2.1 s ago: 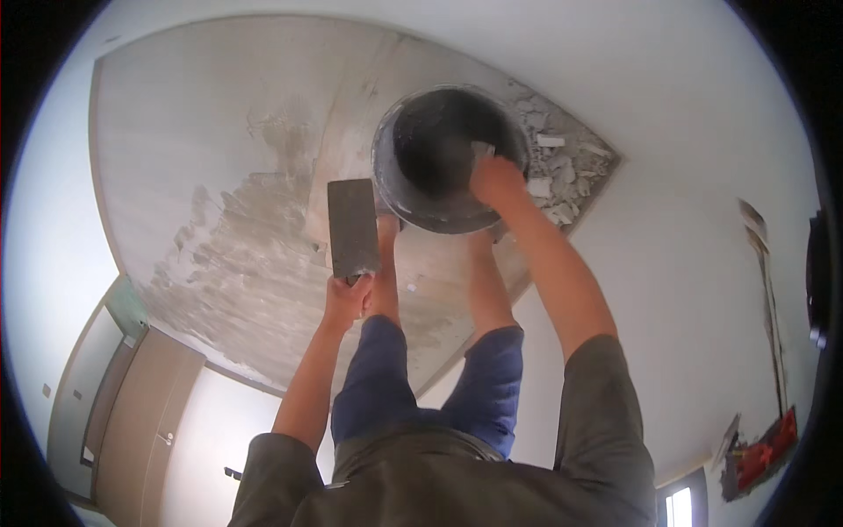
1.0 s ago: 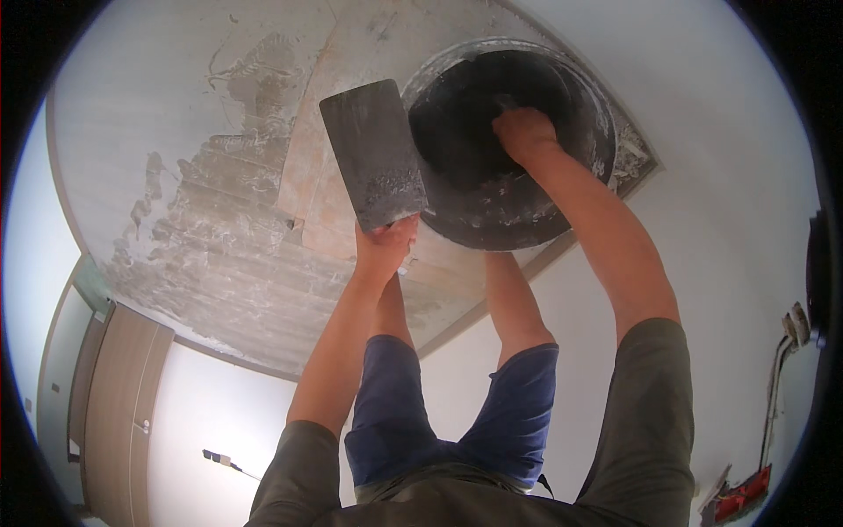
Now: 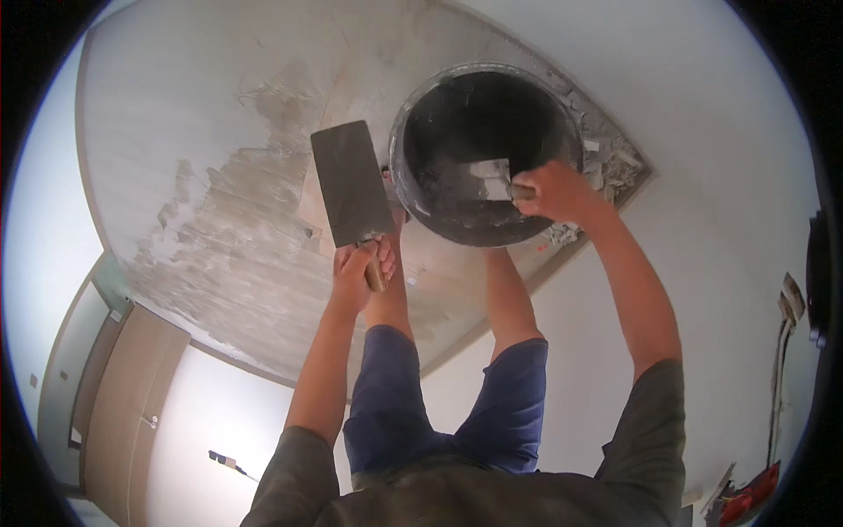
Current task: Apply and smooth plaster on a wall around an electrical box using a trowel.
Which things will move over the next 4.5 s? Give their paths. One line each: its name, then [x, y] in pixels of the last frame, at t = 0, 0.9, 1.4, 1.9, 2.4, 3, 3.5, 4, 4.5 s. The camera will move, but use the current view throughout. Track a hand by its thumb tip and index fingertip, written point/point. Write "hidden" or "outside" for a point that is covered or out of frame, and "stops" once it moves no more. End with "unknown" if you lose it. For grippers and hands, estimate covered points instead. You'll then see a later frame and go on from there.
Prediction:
wide rectangular trowel with wooden handle: [354, 191] [535, 208] [528, 257] [669, 262] [721, 237] [724, 222] [721, 220] [723, 222] [717, 209]
narrow plaster-stained trowel with wooden handle: [479, 180] [524, 245] [572, 281] [684, 427] [714, 421] [726, 386] [720, 377] [741, 350] [772, 351]
left hand: [374, 243]/[378, 241] [504, 347]/[513, 323] [505, 348]/[521, 331] [652, 335]/[657, 324] [728, 284]/[724, 276] [743, 267]/[739, 250] [738, 260]/[735, 248] [741, 263]/[734, 256] [727, 237]/[728, 234]
right hand: [526, 207]/[523, 185] [521, 305]/[540, 297] [544, 324]/[566, 314] [627, 469]/[638, 454] [663, 478]/[676, 448] [683, 447]/[691, 417] [682, 442]/[693, 408] [709, 413]/[713, 378] [742, 402]/[736, 382]

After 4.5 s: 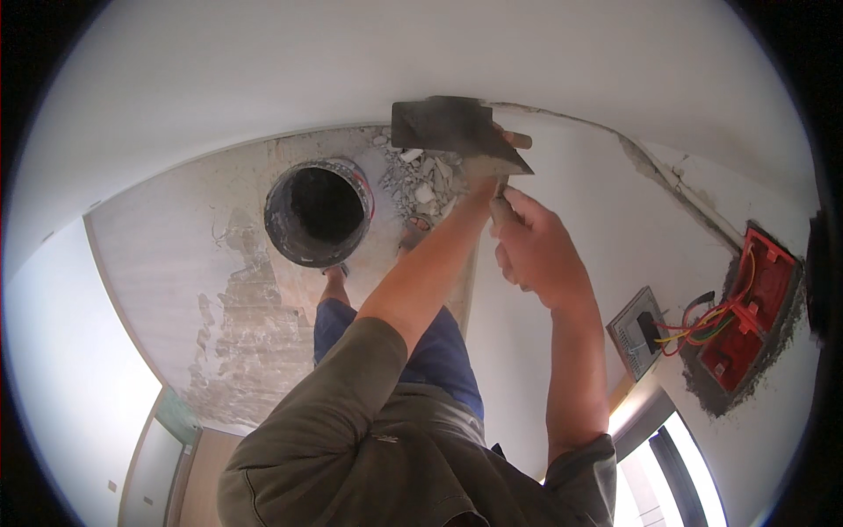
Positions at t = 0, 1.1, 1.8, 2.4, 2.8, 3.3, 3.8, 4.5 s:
wide rectangular trowel with wooden handle: [449, 126] [462, 129] [464, 133] [465, 131] [459, 127] stops
narrow plaster-stained trowel with wooden handle: [497, 158] [469, 176] [511, 147] [517, 195] [502, 166] [496, 171] [482, 177] [505, 190]
left hand: [483, 131]/[483, 128] [522, 139]/[516, 133] [524, 144]/[512, 138] [496, 134]/[507, 135] [523, 138]/[515, 135] [517, 122]/[505, 125] [520, 134]/[509, 129] [514, 139]/[511, 134]
right hand: [500, 219]/[492, 213] [486, 241]/[467, 222] [507, 216]/[491, 183] [517, 279]/[513, 239] [499, 235]/[506, 206] [482, 252]/[493, 213] [481, 256]/[477, 223] [492, 268]/[494, 229]

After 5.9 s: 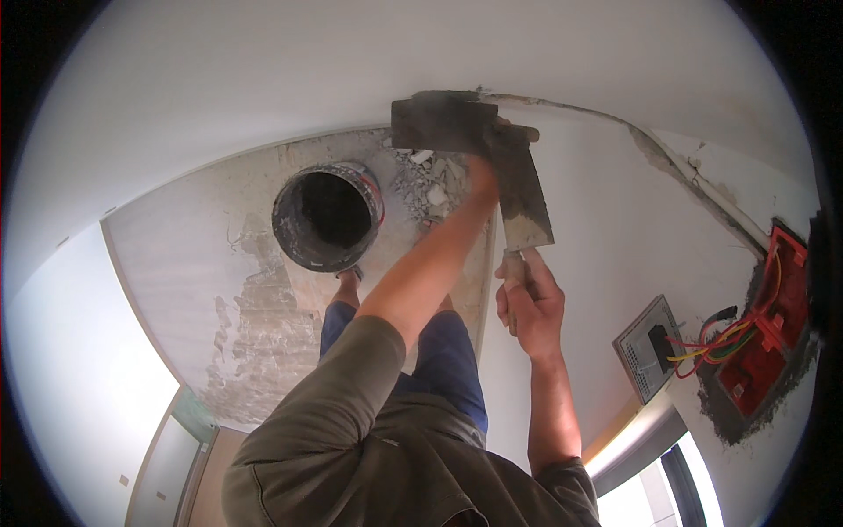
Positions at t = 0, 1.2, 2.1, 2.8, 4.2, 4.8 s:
wide rectangular trowel with wooden handle: [450, 126] [508, 132] [512, 130] [501, 122] [506, 127] [504, 129]
narrow plaster-stained trowel with wooden handle: [522, 198] [555, 210] [533, 179] [532, 143] [528, 157] [556, 122]
left hand: [479, 127]/[496, 126] [563, 145]/[559, 139] [573, 142]/[562, 134] [569, 148]/[557, 139] [550, 142]/[550, 135] [568, 127]/[563, 124]
right hand: [513, 282]/[519, 243] [547, 297]/[551, 257] [528, 241]/[525, 217] [532, 194]/[526, 171] [539, 245]/[530, 192] [610, 165]/[561, 134]

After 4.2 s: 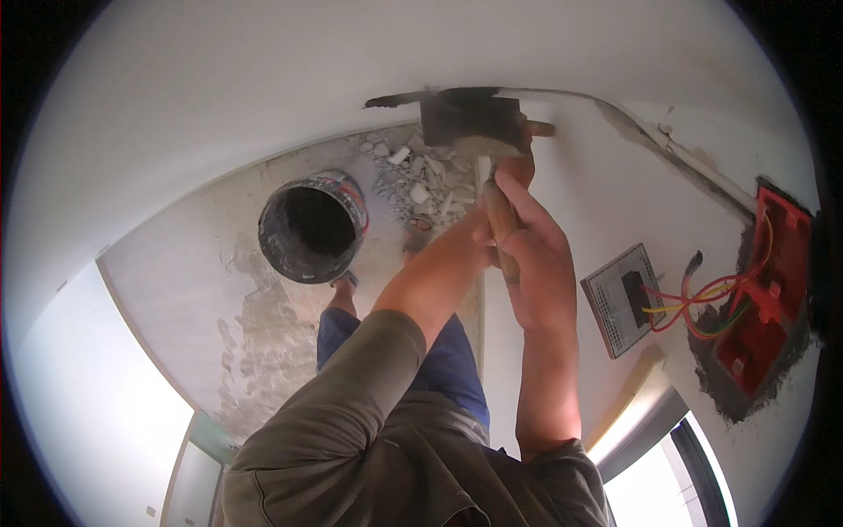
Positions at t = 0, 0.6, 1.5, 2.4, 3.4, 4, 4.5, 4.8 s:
wide rectangular trowel with wooden handle: [472, 119] [473, 120] [469, 122] [466, 119] [478, 123] [451, 114] [417, 204] [337, 256]
narrow plaster-stained trowel with wooden handle: [487, 148] [497, 111] [500, 118] [504, 133] [530, 161] [517, 161] [487, 301] [433, 236]
left hand: [519, 126]/[518, 120] [537, 109]/[532, 107] [519, 126]/[517, 119] [526, 137]/[513, 120] [526, 125]/[521, 113] [493, 130]/[500, 119] [461, 243]/[462, 228] [374, 289]/[375, 279]
right hand: [509, 236]/[496, 182] [559, 147]/[507, 121] [565, 207]/[514, 182] [531, 212]/[502, 202] [567, 263]/[520, 259] [583, 348]/[527, 321] [508, 410]/[495, 335] [444, 333]/[446, 306]

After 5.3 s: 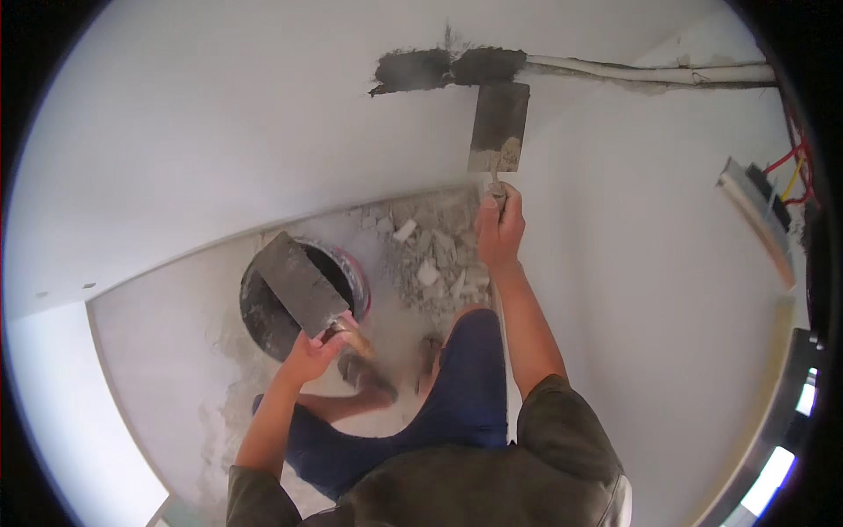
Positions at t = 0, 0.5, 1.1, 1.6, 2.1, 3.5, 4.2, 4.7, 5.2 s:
wide rectangular trowel with wooden handle: [307, 290] [328, 267] [338, 263] [340, 262] [306, 283] [285, 287] [283, 299] [288, 292] [286, 292]
narrow plaster-stained trowel with wooden handle: [498, 134] [483, 98] [477, 108] [459, 107] [406, 108] [424, 139] [317, 104] [355, 82] [369, 131]
left hand: [345, 338]/[346, 317] [359, 314]/[365, 304] [367, 314]/[374, 306] [369, 317]/[375, 301] [341, 326]/[347, 319] [312, 335]/[305, 317] stops
right hand: [486, 200]/[494, 187] [475, 156]/[488, 143] [469, 160]/[479, 153] [454, 168]/[458, 160] [392, 165]/[409, 153] [372, 172]/[353, 169] [274, 150]/[265, 160] [314, 119]/[303, 125] [368, 192]/[381, 185]

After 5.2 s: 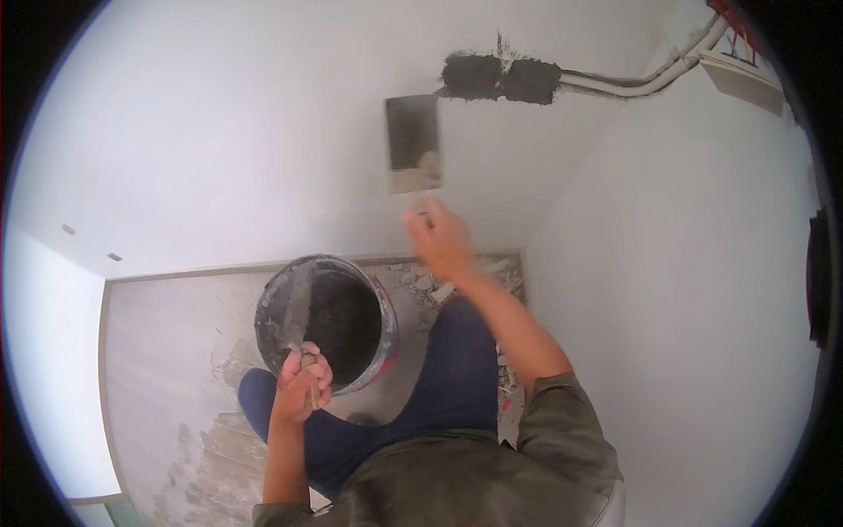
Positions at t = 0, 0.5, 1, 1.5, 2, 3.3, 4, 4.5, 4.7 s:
wide rectangular trowel with wooden handle: [298, 311] [302, 310] [305, 311] [315, 306] [324, 302] [312, 306] stops
narrow plaster-stained trowel with wooden handle: [414, 150] [469, 101] [463, 116] [521, 146] [454, 36] [420, 37] [471, 101] [489, 127] [473, 115]
left hand: [317, 370]/[313, 352] [321, 371]/[319, 352] [322, 371]/[321, 353] [325, 368]/[325, 349] [329, 363]/[334, 345] [327, 364]/[331, 345] stops
right hand: [406, 213]/[421, 212] [463, 151]/[476, 146] [456, 168]/[465, 172] [536, 195]/[560, 193] [502, 43]/[513, 31] [477, 18]/[492, 3] outside [497, 180]/[480, 186] [476, 167]/[466, 174]

